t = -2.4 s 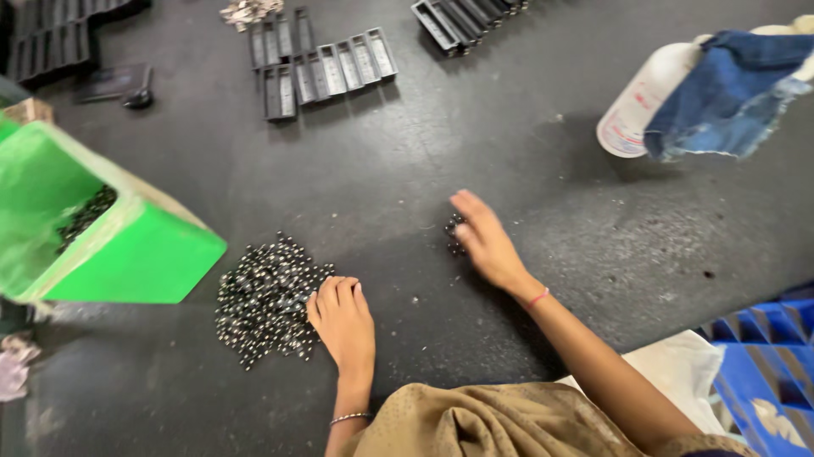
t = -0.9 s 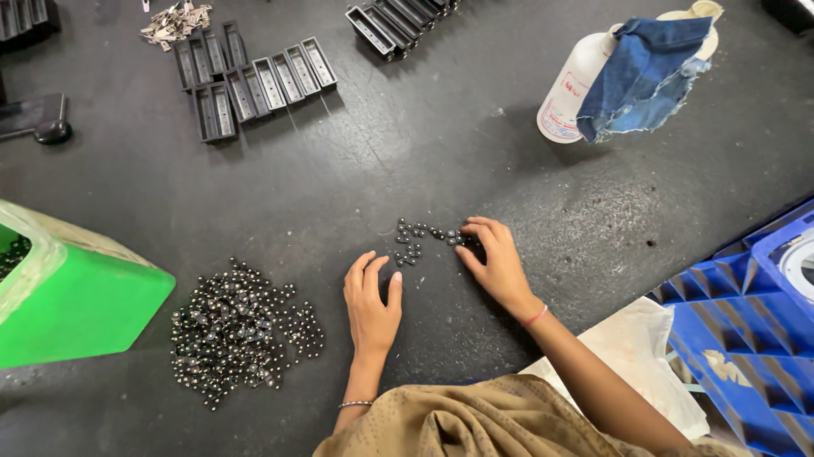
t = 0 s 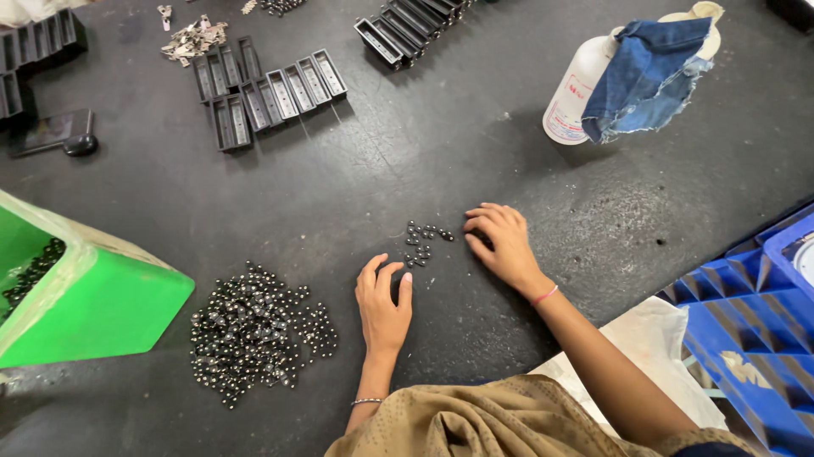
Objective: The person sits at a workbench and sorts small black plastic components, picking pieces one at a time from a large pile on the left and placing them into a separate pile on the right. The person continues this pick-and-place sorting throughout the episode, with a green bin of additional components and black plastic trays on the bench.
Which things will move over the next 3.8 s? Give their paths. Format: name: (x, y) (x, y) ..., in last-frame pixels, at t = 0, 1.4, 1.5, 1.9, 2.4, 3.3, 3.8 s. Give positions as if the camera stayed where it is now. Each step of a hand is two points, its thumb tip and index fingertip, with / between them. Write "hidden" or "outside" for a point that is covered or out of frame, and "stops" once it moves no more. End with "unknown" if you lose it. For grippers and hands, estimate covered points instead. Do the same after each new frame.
bunch of small black components: (481, 237) (507, 233) (507, 233) (495, 234) (513, 227) (513, 227) hidden
bunch of small black components: (424, 232) (424, 232) (424, 232) (424, 232) (424, 232) (423, 262) (459, 262)
left hand: (408, 277)/(399, 265) (427, 276)/(420, 266) (426, 282)/(419, 273) (416, 303)/(409, 293) (404, 303)/(395, 293) (411, 312)/(404, 302) unknown
right hand: (468, 239)/(468, 228) (556, 215)/(556, 201) (547, 223)/(546, 209) (487, 237)/(486, 226) (429, 264)/(426, 245) (424, 275)/(408, 260) (498, 230)/(488, 222)

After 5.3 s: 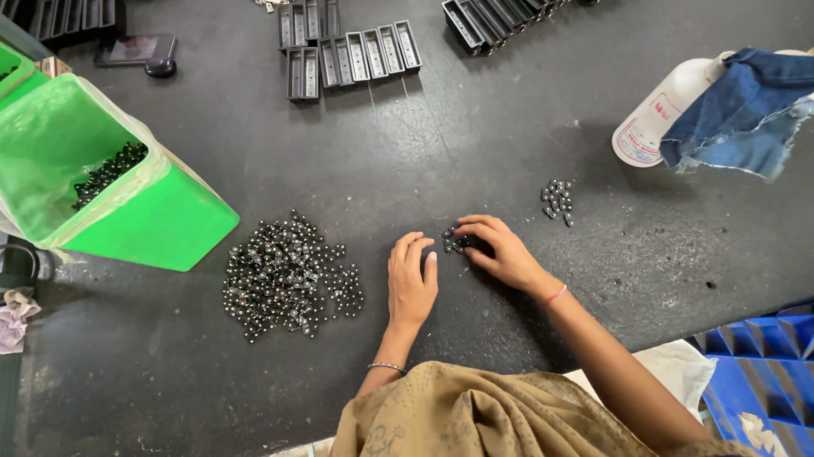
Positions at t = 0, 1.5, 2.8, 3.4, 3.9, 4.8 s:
bunch of small black components: hidden hidden (428, 256) (484, 209) hidden hidden
left hand: (431, 255)/(429, 241) (382, 291)/(370, 257) (347, 288)/(334, 270) (344, 292)/(331, 275) (309, 301)/(306, 284) (306, 301)/(302, 284)
right hand: (470, 254)/(459, 234) (430, 235)/(427, 228) (431, 269)/(426, 244) (479, 211)/(476, 201) (398, 263)/(395, 248) (377, 270)/(369, 260)

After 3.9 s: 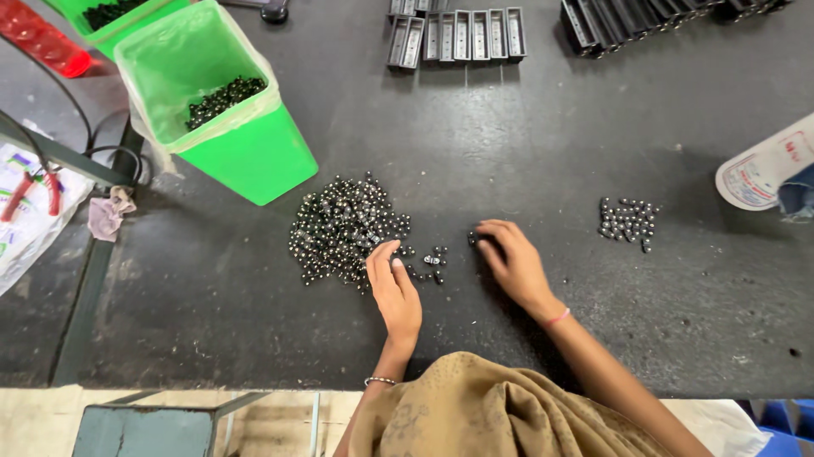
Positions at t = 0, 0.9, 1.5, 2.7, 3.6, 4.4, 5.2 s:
bunch of small black components: hidden hidden hidden (413, 275) (404, 276) (465, 258) (447, 246)
left hand: (395, 260)/(396, 243) (393, 259)/(393, 242) (397, 258)/(396, 243) (366, 273)/(366, 259) (364, 275)/(366, 263) (412, 256)/(415, 242) (366, 279)/(360, 261)
right hand: (484, 245)/(484, 230) (463, 247)/(457, 235) (439, 273)/(424, 261) (540, 217)/(541, 209) (408, 292)/(397, 276) (504, 224)/(498, 216) (459, 252)/(462, 231)

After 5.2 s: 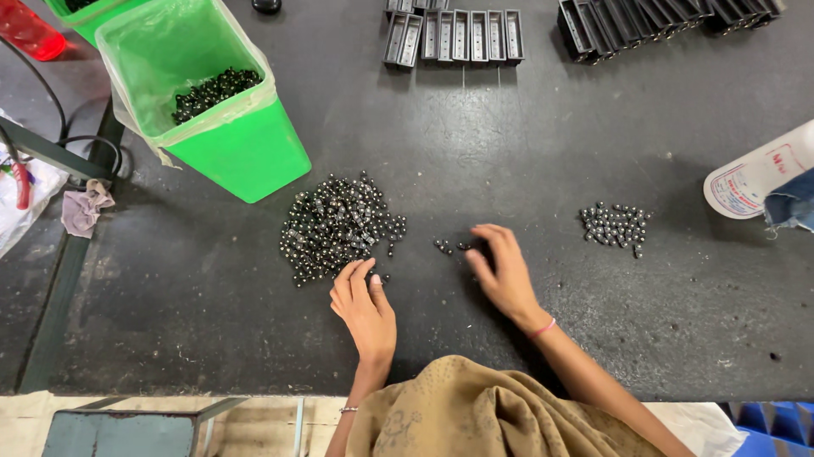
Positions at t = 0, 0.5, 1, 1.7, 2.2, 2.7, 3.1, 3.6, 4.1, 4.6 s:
bunch of small black components: (458, 246) (504, 235) hidden hidden hidden hidden hidden hidden hidden hidden
bunch of small black components: hidden hidden hidden (475, 250) (431, 250) (567, 225) hidden hidden hidden hidden
bunch of small black components: hidden hidden hidden hidden hidden (400, 259) (400, 259) (400, 259) (400, 259) (429, 256)
left hand: (377, 279)/(371, 261) (378, 278)/(367, 259) (442, 255)/(422, 218) (400, 269)/(385, 246) (399, 272)/(386, 249) (370, 274)/(362, 254) (328, 294)/(319, 278) (295, 298)/(284, 284) (293, 300)/(284, 285) (304, 299)/(293, 284)
right hand: (471, 253)/(475, 232) (500, 236)/(498, 228) (564, 220)/(568, 213) (472, 262)/(471, 235) (427, 263)/(425, 237) (548, 218)/(551, 212) (436, 241)/(432, 222) (402, 249)/(388, 242) (407, 233)/(397, 220) (414, 264)/(412, 254)

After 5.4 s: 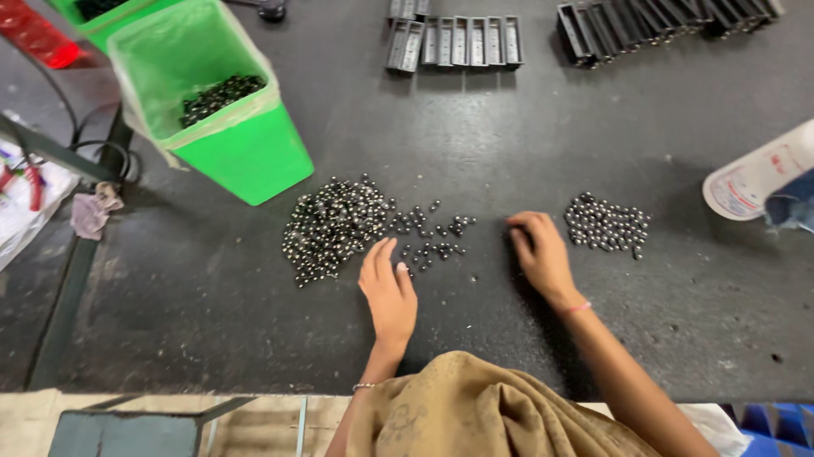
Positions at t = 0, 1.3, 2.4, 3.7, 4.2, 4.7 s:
bunch of small black components: (455, 226) (447, 232) (450, 256) (459, 251) (515, 220) hidden
left hand: (402, 266)/(392, 240) (392, 267)/(386, 246) (390, 267)/(384, 247) (390, 265)/(386, 245) (390, 265)/(385, 245) (373, 270)/(373, 251)
right hand: (512, 229)/(512, 219) (436, 240)/(428, 225) (438, 269)/(446, 244) (453, 255)/(448, 243) (503, 218)/(503, 209) (473, 237)/(474, 225)

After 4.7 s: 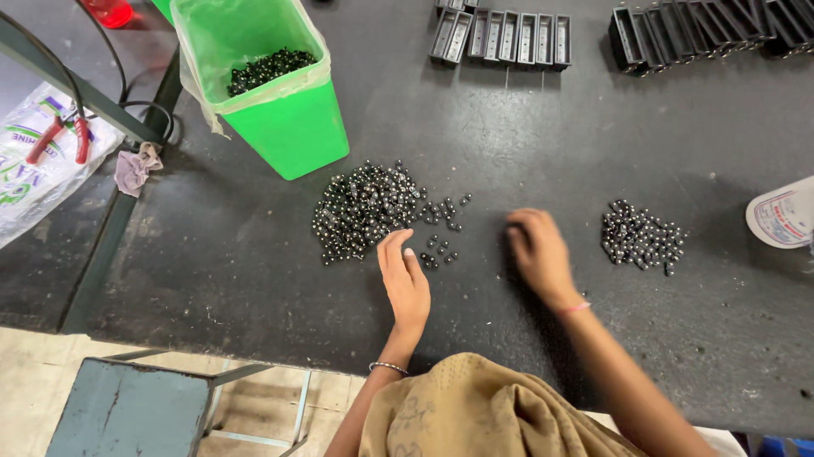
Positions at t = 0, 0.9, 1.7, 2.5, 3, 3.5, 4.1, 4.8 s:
bunch of small black components: hidden hidden hidden (488, 220) (511, 202) (511, 202) (511, 202) hidden
bunch of small black components: (438, 251) (438, 251) (438, 251) (438, 251) (438, 251) (443, 259) (465, 249) hidden
left hand: (406, 250)/(409, 232) (411, 253)/(413, 235) (418, 248)/(418, 230) (418, 248)/(418, 231) (404, 254)/(405, 237) (401, 254)/(402, 235) (403, 253)/(403, 235) (423, 237)/(410, 213)
right hand: (510, 228)/(512, 216) (497, 214)/(485, 201) (459, 226)/(449, 214) (474, 224)/(479, 198) (472, 222)/(467, 211) (436, 287)/(428, 240) (455, 251)/(452, 241) (584, 207)/(591, 203)

